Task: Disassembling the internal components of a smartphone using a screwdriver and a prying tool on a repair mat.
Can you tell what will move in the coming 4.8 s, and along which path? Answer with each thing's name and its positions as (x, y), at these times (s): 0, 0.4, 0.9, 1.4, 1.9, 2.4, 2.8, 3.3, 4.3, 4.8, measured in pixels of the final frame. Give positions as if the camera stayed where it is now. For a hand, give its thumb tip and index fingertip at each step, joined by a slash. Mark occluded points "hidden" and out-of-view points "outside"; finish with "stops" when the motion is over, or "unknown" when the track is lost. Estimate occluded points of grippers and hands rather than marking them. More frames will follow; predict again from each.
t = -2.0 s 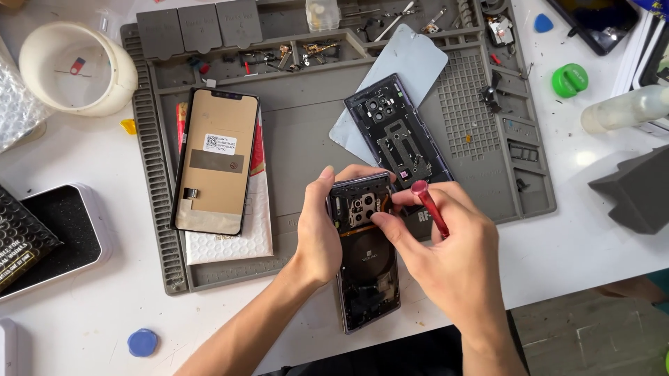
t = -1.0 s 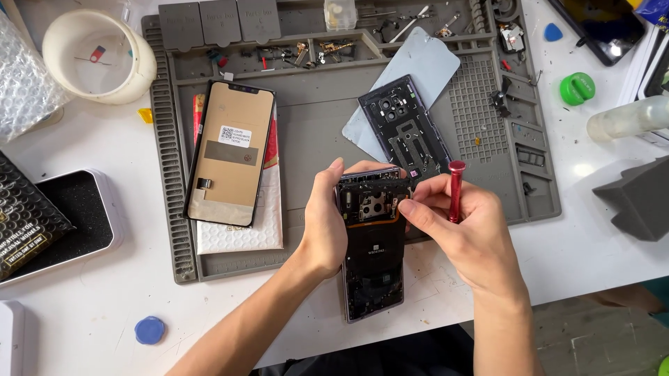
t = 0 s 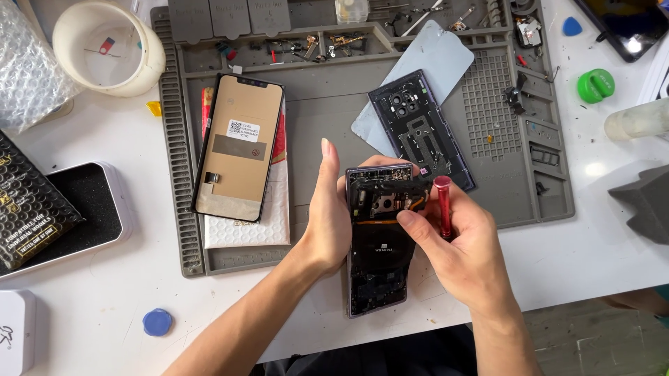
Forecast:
red screwdriver: (444, 207) (444, 209) (451, 206) (488, 158) (523, 115) outside outside outside outside outside
left hand: (329, 140)/(417, 175) (328, 140)/(417, 176) (331, 139)/(416, 173) (343, 142)/(416, 173) (337, 139)/(416, 174) (339, 141)/(417, 178) (343, 142)/(417, 179) (345, 143)/(419, 180) (350, 144)/(421, 186) (355, 142)/(423, 180)
right hand: (405, 213)/(412, 210) (408, 216)/(406, 206) (415, 208)/(418, 206) (498, 176)/(480, 163) (522, 122)/(520, 97) outside outside outside outside unknown

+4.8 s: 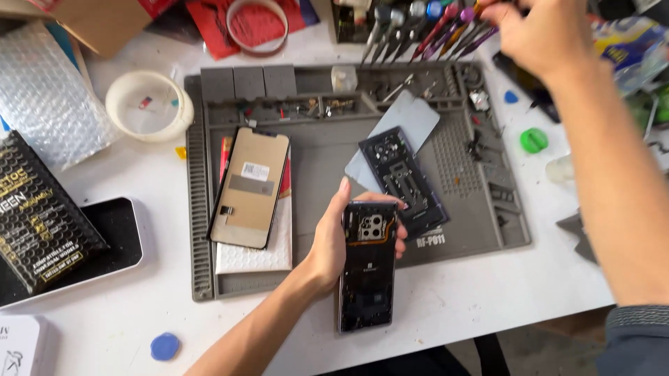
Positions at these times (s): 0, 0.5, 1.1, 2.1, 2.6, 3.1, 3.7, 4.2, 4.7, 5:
opened black smartphone: (369, 265) (362, 260) (365, 254) (366, 254) (362, 251) (358, 239) (350, 181) (351, 184) (359, 190) (354, 195)
silver screwdriver: hidden hidden (512, 193) (414, 285) (384, 274) (391, 259) (370, 187) (376, 197) (388, 212) (391, 208)
left hand: (348, 177)/(404, 208) (339, 174)/(398, 207) (327, 172)/(389, 194) (322, 176)/(383, 191) (313, 173)/(380, 190) (303, 154)/(377, 171) (297, 109)/(367, 122) (298, 112)/(356, 126) (312, 132)/(363, 124) (316, 132)/(377, 139)

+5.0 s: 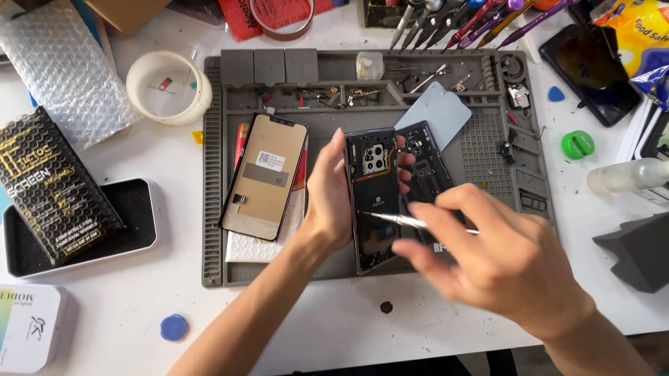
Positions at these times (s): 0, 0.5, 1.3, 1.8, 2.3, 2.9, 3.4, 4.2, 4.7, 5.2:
silver screwdriver: (413, 221) (422, 217) (484, 182) (424, 234) (407, 236) (410, 246) (407, 240) (414, 245) (450, 224) (511, 191)
left hand: (340, 132)/(403, 142) (332, 135)/(408, 153) (345, 135)/(415, 154) (342, 138)/(411, 152) (341, 137)/(413, 154) (335, 140)/(402, 160) (335, 140)/(400, 157) (335, 137)/(404, 156) (336, 133)/(406, 151) (346, 136)/(418, 150)
right hand: (403, 234)/(431, 215) (449, 214)/(440, 222) (492, 184)/(499, 176) (430, 235)/(445, 233) (418, 234)/(462, 260) (430, 251)/(429, 260) (407, 237)/(432, 240) (428, 246)/(410, 235) (452, 221)/(469, 222) (548, 192)/(514, 183)

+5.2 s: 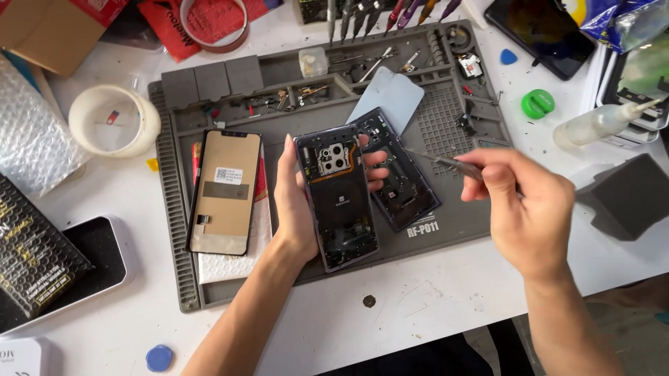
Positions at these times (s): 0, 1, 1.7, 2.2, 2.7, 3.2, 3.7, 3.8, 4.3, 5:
silver screwdriver: (460, 167) (376, 138) (366, 161) (376, 171) (381, 169) (405, 138) (424, 132) (429, 129) (434, 126) (411, 156)
left hand: (289, 141)/(369, 141) (290, 139)/(368, 151) (296, 135)/(349, 147) (314, 141)/(359, 149) (374, 169)/(369, 170) (351, 161)/(374, 167) (341, 166)/(365, 167) (338, 170)/(363, 174) (348, 170)/(363, 151) (329, 166)/(367, 170)
right hand: (492, 162)/(464, 158) (358, 133)/(353, 132) (356, 175)/(364, 141) (361, 181)/(365, 162) (367, 179)/(372, 164) (390, 138)/(390, 129) (366, 187)/(410, 164) (369, 181)/(414, 154) (382, 188)/(417, 158) (406, 178)/(408, 190)

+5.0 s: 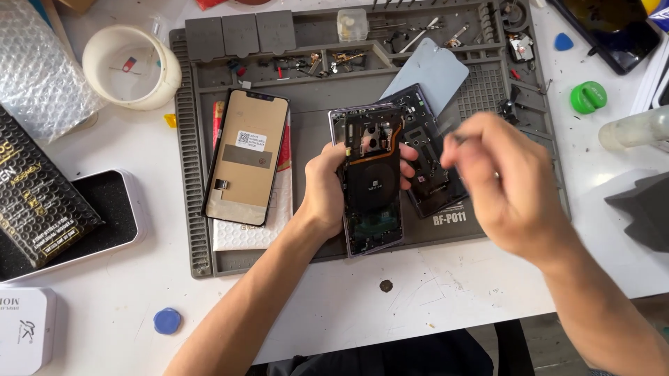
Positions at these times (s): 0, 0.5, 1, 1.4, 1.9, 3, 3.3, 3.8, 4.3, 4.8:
silver screwdriver: (460, 138) (392, 231) (388, 230) (362, 226) (577, 173) (536, 151) (401, 234) (368, 230) (423, 216) (479, 201)
left hand: (365, 140)/(404, 149) (357, 139)/(401, 149) (353, 140)/(402, 151) (354, 141)/(400, 154) (351, 142)/(394, 145) (360, 144)/(402, 146) (365, 144)/(402, 149) (359, 144)/(395, 144) stops
right hand: (451, 162)/(450, 175) (402, 235)/(404, 232) (389, 241)/(427, 248) (368, 243)/(421, 250) (574, 162)/(588, 151) (550, 164)/(546, 168) (397, 228)/(407, 233) (427, 209)/(402, 245) (395, 198)/(401, 240) (377, 224)/(419, 254)

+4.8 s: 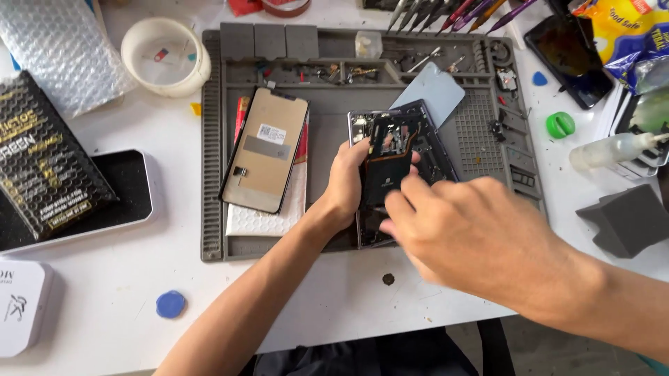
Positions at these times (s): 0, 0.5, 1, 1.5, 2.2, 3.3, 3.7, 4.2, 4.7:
opened black smartphone: (383, 178) (381, 178) (378, 181) (378, 182) (366, 191) (383, 183) (378, 183) stops
silver screwdriver: (483, 194) (530, 184) (456, 241) (454, 241) hidden (483, 206) (449, 241) hidden hidden
left hand: (376, 143)/(404, 154) (372, 144)/(405, 152) (374, 139)/(406, 157) (369, 137)/(402, 152) (363, 147)/(397, 154) (374, 140)/(403, 156) (371, 141)/(405, 157) (371, 141)/(401, 161) (370, 147)/(399, 158)
right hand: (395, 210)/(433, 236) (507, 190)/(526, 178) (448, 242)/(456, 235) (451, 236)/(462, 242) (441, 249)/(441, 227) (483, 205)/(496, 198) (442, 240)/(454, 238) (412, 246)/(441, 263) (463, 252)/(387, 218)

